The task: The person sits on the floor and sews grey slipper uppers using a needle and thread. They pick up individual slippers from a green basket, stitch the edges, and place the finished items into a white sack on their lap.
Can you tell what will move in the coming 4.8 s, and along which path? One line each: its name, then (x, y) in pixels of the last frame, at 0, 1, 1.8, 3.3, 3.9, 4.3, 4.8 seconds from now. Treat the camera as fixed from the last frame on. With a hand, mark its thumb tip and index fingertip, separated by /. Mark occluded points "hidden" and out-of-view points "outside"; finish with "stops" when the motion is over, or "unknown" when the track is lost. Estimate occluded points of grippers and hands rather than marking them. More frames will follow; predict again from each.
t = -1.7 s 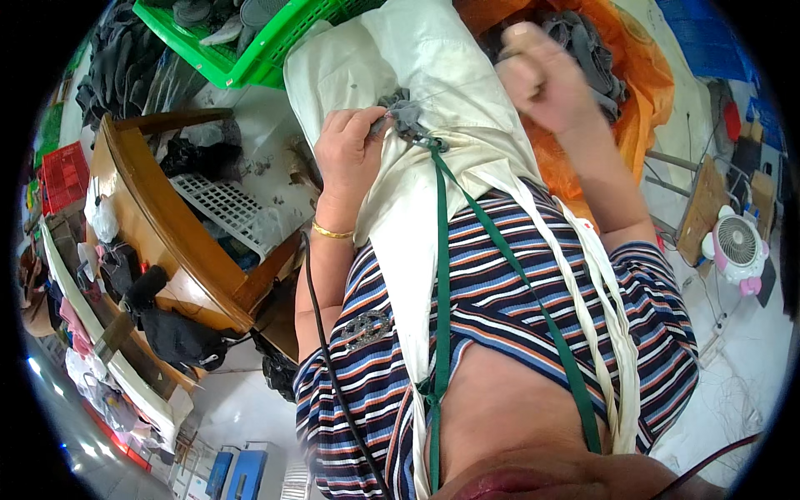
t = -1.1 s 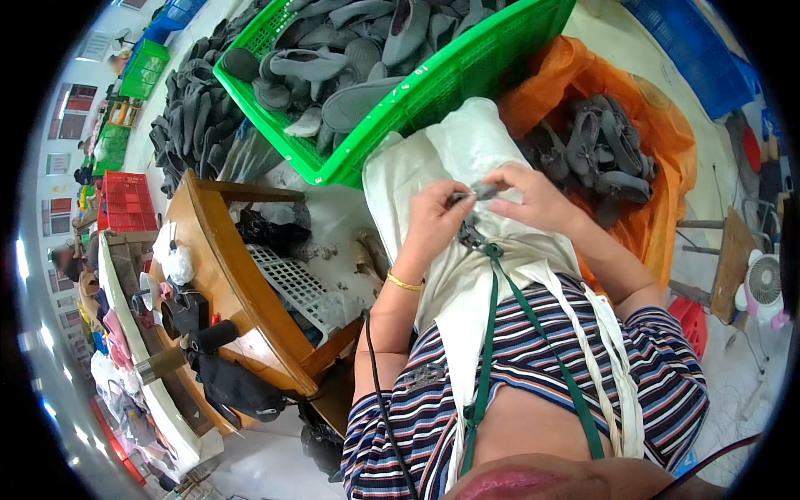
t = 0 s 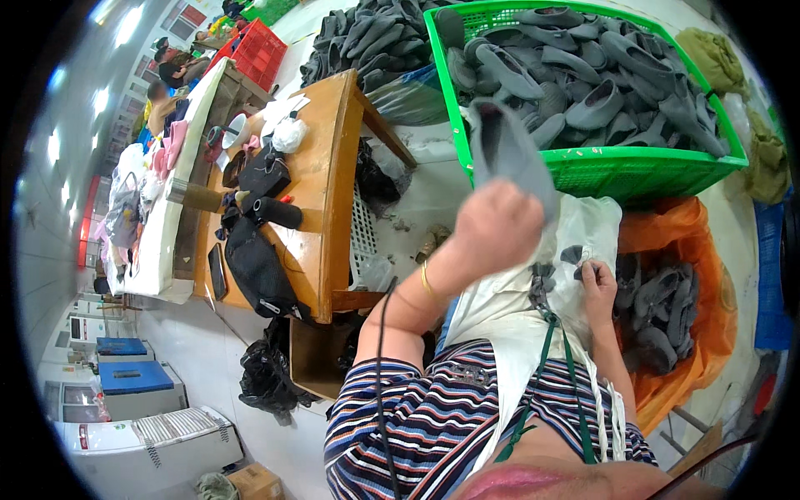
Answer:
grey slipper: (512, 169) (490, 258) (532, 280) (537, 270) stops
grey fabric bow: (576, 261) (574, 260) (531, 249) (521, 295) stops
left hand: (528, 224)/(528, 212) (513, 278)/(493, 270) (501, 264)/(511, 263) (519, 271)/(523, 276) stops
right hand: (585, 267)/(583, 267) (585, 268)/(581, 266) (542, 261)/(535, 257) (539, 287)/(537, 283) (538, 290)/(537, 287) stops

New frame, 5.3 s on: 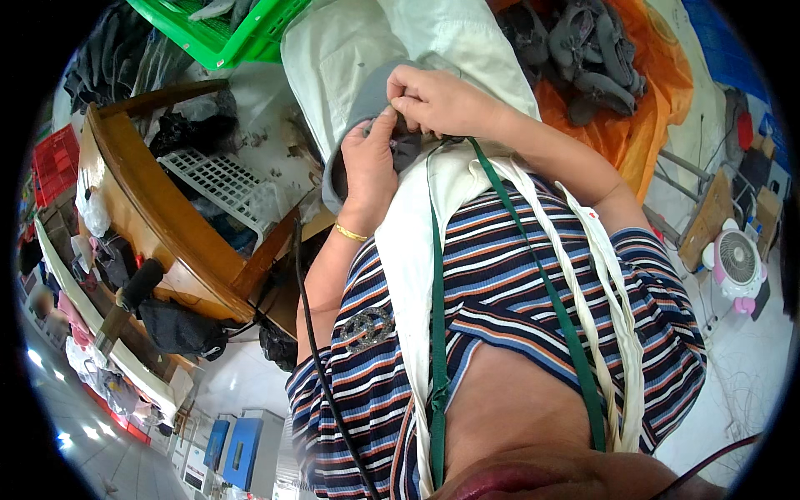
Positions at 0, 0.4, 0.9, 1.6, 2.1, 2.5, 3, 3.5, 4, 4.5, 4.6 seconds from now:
grey slipper: (364, 119) (360, 121) (381, 74) (391, 73) (407, 81) (402, 78) stops
grey fabric bow: (400, 135) (392, 120) (390, 89) (386, 97) (379, 104) (402, 88) (403, 99) (404, 101) stops
sewing needle with grey thread: (391, 104) (405, 78) (500, 2) (532, 29) (569, 49) (606, 59) (476, 89) (421, 108) stops
left hand: (393, 113)/(398, 114) (412, 117)/(408, 116) (388, 99)/(384, 87) (412, 100)/(395, 98) (393, 108)/(384, 95) (415, 101)/(398, 94) (396, 99)/(407, 106) stops
right hand: (396, 105)/(399, 103) (390, 78)/(395, 76) outside/(511, 3) (537, 27)/(539, 36) (579, 47)/(578, 53) (634, 60)/(633, 60) (469, 99)/(459, 94) (437, 113)/(426, 105) stops

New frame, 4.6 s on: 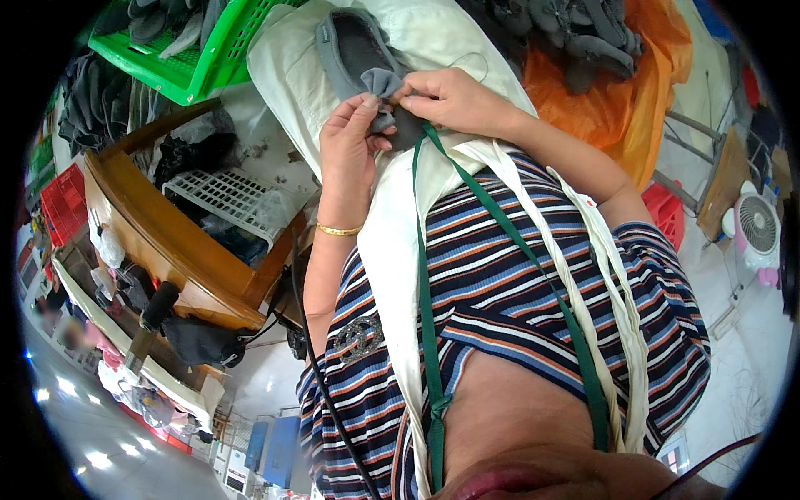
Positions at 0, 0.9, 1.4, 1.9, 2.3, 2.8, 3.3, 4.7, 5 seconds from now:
grey fabric bow: (381, 96) (395, 96) (396, 97) (399, 95) (398, 100) (377, 114) (396, 128) stops
sewing needle with grey thread: (392, 101) (402, 105) (403, 107) hidden hidden hidden (442, 72) (388, 113) (387, 113)
left hand: (369, 100)/(379, 99) (386, 104)/(386, 104) (389, 107)/(388, 106) (398, 109)/(398, 106) (395, 110)/(394, 109) (379, 120)/(377, 114) (387, 139)/(381, 129) stops
right hand: (407, 104)/(397, 103) (405, 107)/(393, 107) (404, 109)/(406, 112) (391, 101)/(380, 89) (391, 86)/(395, 85) (381, 116)/(381, 107) (448, 51)/(439, 67) (407, 110)/(396, 106) (409, 110)/(396, 107)

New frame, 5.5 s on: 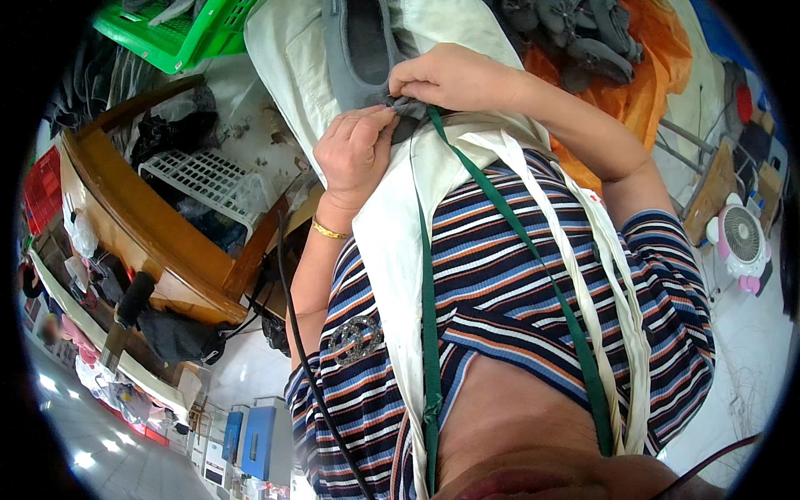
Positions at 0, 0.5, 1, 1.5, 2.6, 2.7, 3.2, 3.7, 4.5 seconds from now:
grey fabric bow: (402, 109) (399, 118) (399, 112) (392, 116) (388, 100) (383, 102) (381, 105) (380, 104) (378, 112)
sewing needle with grey thread: (390, 96) (377, 101) hidden hidden (396, 61) (387, 88) (389, 97) (388, 98) (371, 92)
left hand: (390, 120)/(388, 116) (389, 121)/(391, 116) (382, 124)/(389, 111) (370, 131)/(386, 118) (380, 116)/(372, 102) (379, 115)/(369, 102) (377, 113)/(368, 106) (375, 115)/(370, 108) (376, 123)/(377, 110)
right hand: (406, 91)/(399, 89) (383, 95)/(385, 88) (376, 99)/(374, 94) (373, 103)/(375, 91) (393, 64)/(390, 64) (402, 92)/(397, 88) (409, 102)/(402, 99) (407, 104)/(408, 100) (377, 97)/(384, 91)

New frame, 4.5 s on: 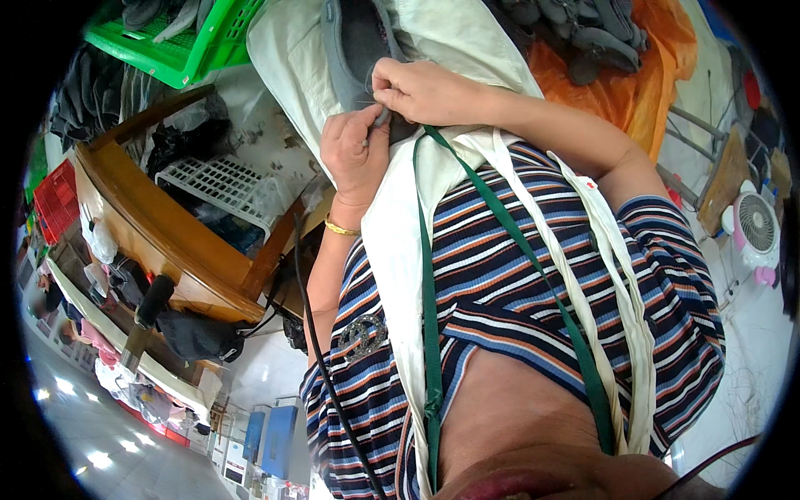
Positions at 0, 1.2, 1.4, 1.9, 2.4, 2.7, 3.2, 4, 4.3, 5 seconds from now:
grey slipper: (365, 62) (370, 66) (369, 68) (363, 68) (370, 72) (373, 70) (290, 62) (363, 85) (366, 89) (368, 90)
grey fabric bow: (381, 114) (395, 106) (390, 106) (388, 104) (390, 101) (390, 101) (265, 100) (319, 74) (335, 78) (338, 82)
sewing needle with grey thread: (374, 95) hidden hidden (377, 85) (364, 58) (372, 57) outside (319, 61) (339, 55) (343, 55)
left hand: (381, 125)/(380, 112) (383, 119)/(381, 105) (379, 121)/(375, 107) (379, 117)/(375, 104) (386, 111)/(378, 102) (399, 135)/(370, 141) (217, 119)/(208, 107) (328, 81)/(313, 84) (343, 90)/(327, 90) (327, 84)/(321, 93)

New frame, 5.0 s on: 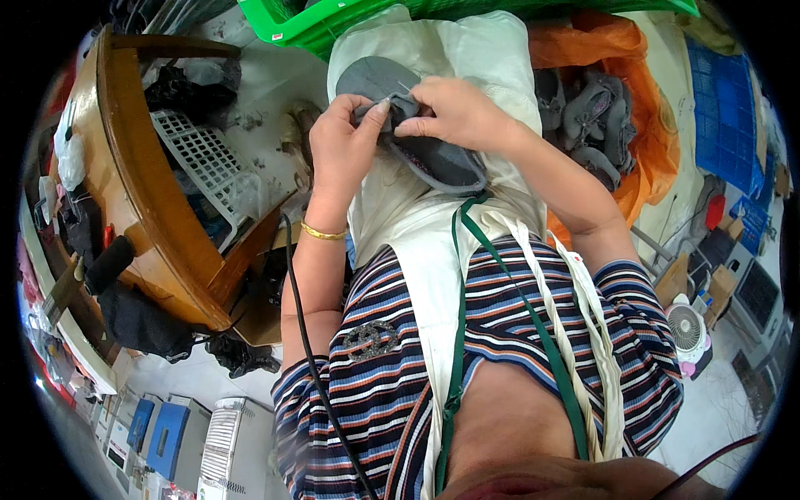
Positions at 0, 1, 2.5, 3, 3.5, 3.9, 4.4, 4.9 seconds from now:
grey fabric bow: (390, 109) (368, 98) (368, 106) stops
sewing needle with grey thread: (405, 87) (434, 75) (407, 103) (504, 88) (415, 85) (389, 101) (384, 101) (380, 97)
left hand: (382, 106)/(369, 111) (359, 91)/(357, 104) stops
right hand: (405, 123)/(422, 109) (455, 50)/(469, 81) (416, 111)/(411, 102) (508, 98)/(506, 93) (419, 91)/(416, 86) (402, 104)/(398, 103) (393, 102)/(388, 98) (394, 101)/(389, 96)

